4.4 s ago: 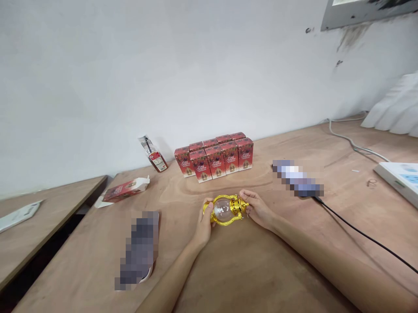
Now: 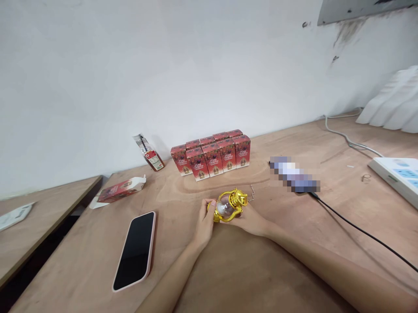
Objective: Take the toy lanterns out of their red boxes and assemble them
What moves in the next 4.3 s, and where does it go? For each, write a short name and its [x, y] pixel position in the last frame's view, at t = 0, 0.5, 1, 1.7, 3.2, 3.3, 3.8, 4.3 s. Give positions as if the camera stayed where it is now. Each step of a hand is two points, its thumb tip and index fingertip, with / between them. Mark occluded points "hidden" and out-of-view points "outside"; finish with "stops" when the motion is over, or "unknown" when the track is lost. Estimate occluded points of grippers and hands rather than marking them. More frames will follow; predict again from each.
left hand: [213, 201]/[215, 206] [214, 200]/[211, 211] [214, 200]/[209, 212] [215, 200]/[215, 212] stops

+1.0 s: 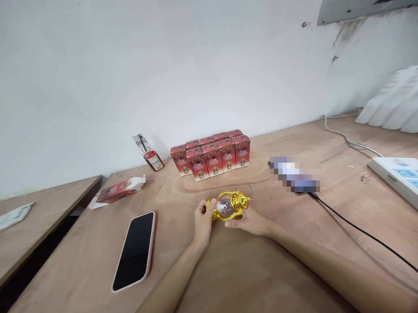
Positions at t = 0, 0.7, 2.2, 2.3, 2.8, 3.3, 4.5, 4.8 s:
left hand: [214, 200]/[209, 212] [215, 200]/[214, 212] [215, 200]/[214, 211] [215, 200]/[214, 212] [216, 200]/[215, 211] [216, 200]/[214, 211] [214, 199]/[215, 210] [216, 203]/[214, 201]
right hand: [224, 226]/[216, 205] [223, 224]/[216, 205] [223, 223]/[216, 203] [224, 223]/[216, 204] [223, 223]/[217, 205] [223, 224]/[216, 206] [224, 215]/[220, 199] [225, 212]/[221, 196]

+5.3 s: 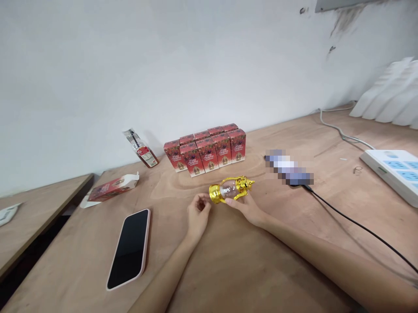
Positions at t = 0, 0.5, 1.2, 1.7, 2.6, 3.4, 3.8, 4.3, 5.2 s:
gold toy lantern: [229, 190] [231, 187] [226, 193] [225, 193] [229, 191] [232, 193] [233, 194] [240, 177] [251, 170]
small white plastic tab: hidden hidden hidden hidden [192, 199] [192, 199] [192, 199] [192, 199] [216, 193]
small white battery cover: hidden hidden [220, 203] [218, 202] hidden hidden hidden [220, 202] [248, 198]
left hand: [210, 201]/[210, 199] [191, 200]/[191, 199] [215, 207]/[216, 205] [216, 205]/[215, 202] [219, 204]/[217, 209] [225, 211]/[220, 216] [225, 211]/[220, 215] [220, 208]/[222, 211] [208, 209]/[198, 194]
right hand: [225, 200]/[219, 188] [227, 196]/[223, 187] [231, 187]/[222, 191] [229, 188]/[222, 193] [225, 197]/[223, 191] [225, 207]/[224, 196] [225, 209]/[225, 196] [235, 182]/[235, 177] [245, 172]/[244, 167]

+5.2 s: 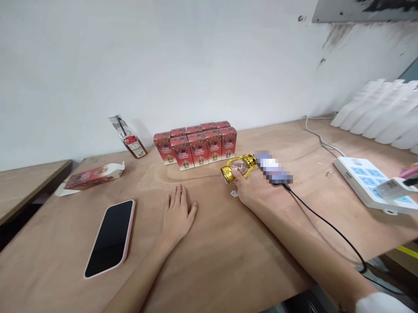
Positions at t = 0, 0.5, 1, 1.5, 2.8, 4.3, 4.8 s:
gold toy lantern: [238, 168] [232, 175] [224, 183] [224, 184] [225, 185] [236, 172] [238, 171]
small white plastic tab: [204, 188] [216, 186] hidden hidden hidden [216, 185] [216, 185]
left hand: [195, 203]/[186, 189] [221, 195]/[217, 177] [212, 193]/[211, 198] [215, 193]/[216, 200] [215, 195]/[215, 197] [215, 197]/[214, 200] [221, 218]/[215, 195]

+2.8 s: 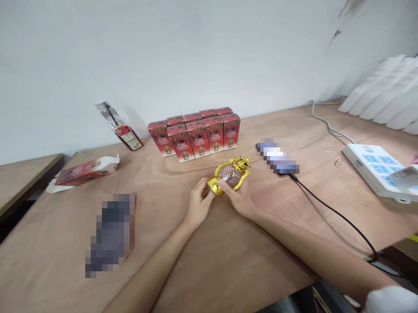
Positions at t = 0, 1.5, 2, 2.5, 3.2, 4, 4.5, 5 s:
gold toy lantern: [229, 177] [240, 163] [242, 161] [238, 167] [166, 174] stops
red lantern box: [231, 131] [231, 131] [231, 131] [231, 131] [231, 131] [239, 132] [232, 146] [210, 185]
left hand: [217, 187]/[218, 189] [218, 189]/[216, 192] [224, 210]/[217, 187] [228, 190]/[207, 161] [179, 180]/[157, 174] [222, 192]/[208, 175] [236, 185]/[211, 164] [201, 205]/[196, 190]
right hand: [219, 181]/[220, 178] [238, 160]/[234, 160] [244, 157]/[235, 154] [230, 173]/[227, 167] [231, 160]/[229, 143] [235, 139]/[242, 116] [248, 148]/[249, 145] [229, 187]/[224, 176]

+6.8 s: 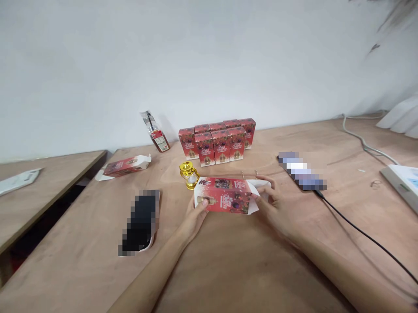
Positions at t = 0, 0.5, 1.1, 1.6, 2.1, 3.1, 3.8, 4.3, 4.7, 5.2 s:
red lantern box: [223, 195] [214, 187] [213, 183] [215, 183] [226, 186] [244, 201] [252, 192] [264, 183] [267, 183] [247, 202]
red toy lantern: hidden [278, 180] [289, 184] [282, 189] [292, 203] stops
left hand: [208, 199]/[210, 188] [202, 190]/[202, 188] [192, 185]/[204, 183] [196, 187]/[208, 183] [204, 193]/[212, 189] [221, 206]/[216, 209] [226, 212]/[222, 198] [229, 219]/[225, 208] [235, 225]/[236, 205] [240, 234]/[225, 194]
right hand: [255, 195]/[251, 196] [300, 168]/[298, 170] [315, 164]/[311, 168] [296, 175]/[295, 173] [227, 236]/[240, 196] [231, 221]/[233, 214] [237, 209]/[241, 202] [250, 199]/[256, 186] [254, 196]/[258, 189] [238, 222]/[231, 207]

